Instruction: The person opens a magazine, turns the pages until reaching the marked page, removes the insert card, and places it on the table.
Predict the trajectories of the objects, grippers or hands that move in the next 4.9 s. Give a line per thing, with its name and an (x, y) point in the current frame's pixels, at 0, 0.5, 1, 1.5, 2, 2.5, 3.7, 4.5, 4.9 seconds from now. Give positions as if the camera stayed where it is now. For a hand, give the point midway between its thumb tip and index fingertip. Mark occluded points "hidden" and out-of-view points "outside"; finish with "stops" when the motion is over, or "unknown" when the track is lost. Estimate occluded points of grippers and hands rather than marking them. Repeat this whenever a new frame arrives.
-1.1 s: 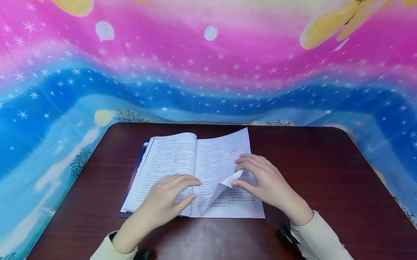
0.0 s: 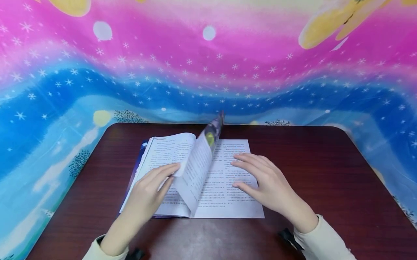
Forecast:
left hand: (178, 173) (143, 189) (137, 196) (138, 202) (153, 198) (201, 193) (167, 181) (141, 199) (143, 202)
right hand: (235, 175) (246, 190) (255, 198) (257, 200) (248, 190) (229, 178) (241, 180) (255, 204) (253, 202)

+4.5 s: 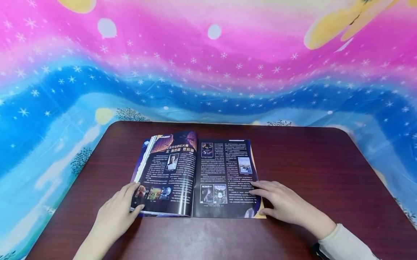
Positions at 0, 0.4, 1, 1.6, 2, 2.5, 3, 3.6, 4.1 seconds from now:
left hand: (142, 197) (145, 200) (163, 188) (217, 178) (184, 173) (144, 192) (145, 200) (158, 190) (163, 189)
right hand: (257, 204) (255, 202) (242, 178) (223, 171) (233, 164) (253, 189) (259, 204) (254, 197) (238, 171)

